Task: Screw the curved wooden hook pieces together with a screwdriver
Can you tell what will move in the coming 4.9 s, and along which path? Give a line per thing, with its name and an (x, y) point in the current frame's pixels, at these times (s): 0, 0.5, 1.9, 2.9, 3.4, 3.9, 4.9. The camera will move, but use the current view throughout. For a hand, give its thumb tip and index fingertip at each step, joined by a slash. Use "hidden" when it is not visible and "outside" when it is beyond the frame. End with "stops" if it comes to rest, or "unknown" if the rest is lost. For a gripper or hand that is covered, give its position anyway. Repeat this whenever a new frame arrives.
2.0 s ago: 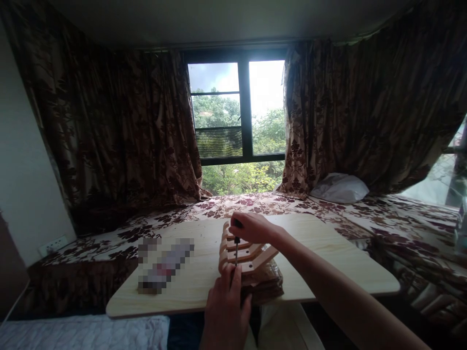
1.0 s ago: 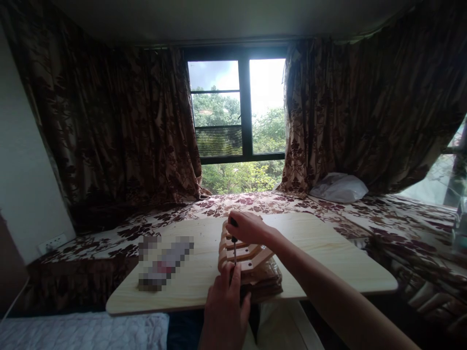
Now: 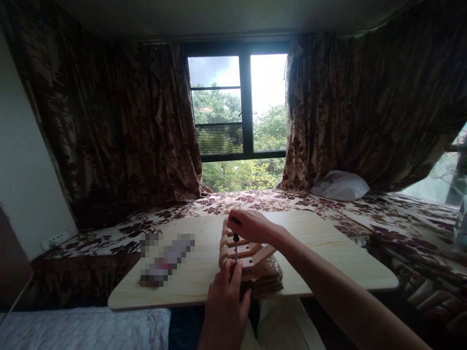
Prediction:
right hand: (229, 227)/(231, 222) (228, 231)/(231, 226) (232, 225)/(234, 221) (231, 223)/(234, 218) (233, 222)/(232, 217) (235, 220)/(233, 216) (236, 220)/(236, 218)

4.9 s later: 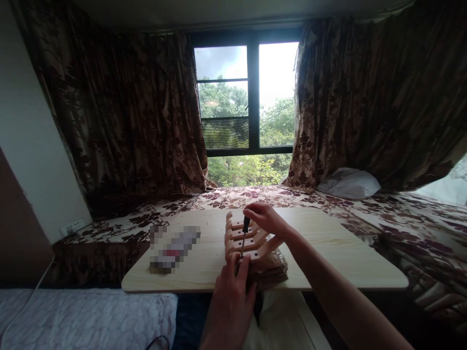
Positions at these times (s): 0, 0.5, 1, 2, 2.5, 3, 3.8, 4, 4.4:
left hand: (243, 280)/(248, 255) (244, 281)/(248, 256) (244, 284)/(248, 256) (242, 232)/(239, 237) (241, 233)/(243, 241) (231, 258)/(224, 241) (248, 289)/(245, 257) stops
right hand: (242, 213)/(242, 212) (237, 213)/(239, 213) (234, 213)/(239, 213) (231, 223)/(234, 221) stops

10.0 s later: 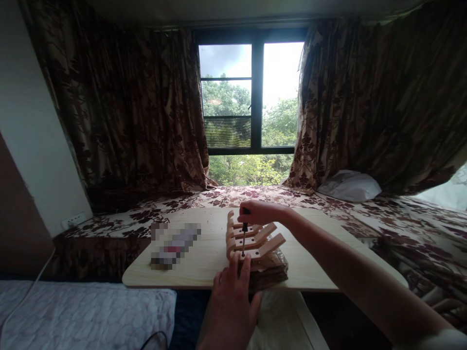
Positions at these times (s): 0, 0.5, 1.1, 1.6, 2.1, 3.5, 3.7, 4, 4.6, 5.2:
black-handled screwdriver: (244, 229) (243, 230) (243, 230) (244, 230) (245, 231) (246, 203) (245, 201) stops
left hand: (248, 290)/(248, 256) (249, 290)/(249, 256) (248, 289)/(248, 255) (249, 289)/(248, 256) (249, 289)/(249, 256) (243, 233)/(247, 220) (242, 231)/(247, 222) unknown
right hand: (238, 223)/(238, 219) (236, 223)/(236, 220) (236, 222)/(237, 218) (237, 221)/(238, 217) (237, 224)/(237, 221) (241, 193)/(246, 199) (241, 193)/(246, 199) (239, 195)/(241, 196) stops

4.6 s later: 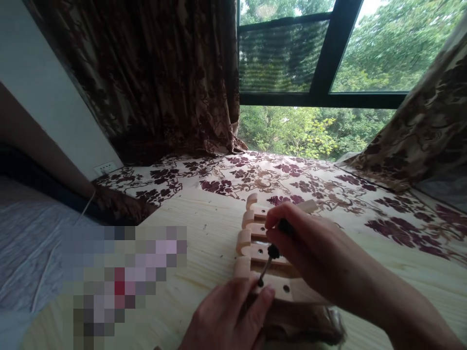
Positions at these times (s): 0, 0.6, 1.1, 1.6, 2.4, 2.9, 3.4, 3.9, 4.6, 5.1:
right hand: (272, 236)/(273, 241) (272, 229)/(274, 235) (270, 232)/(266, 230) (263, 223)/(261, 221) (264, 222)/(268, 232) (265, 222)/(273, 235) (268, 217)/(266, 225) (267, 221)/(265, 229) (260, 230)/(262, 236) (271, 219)/(272, 233)

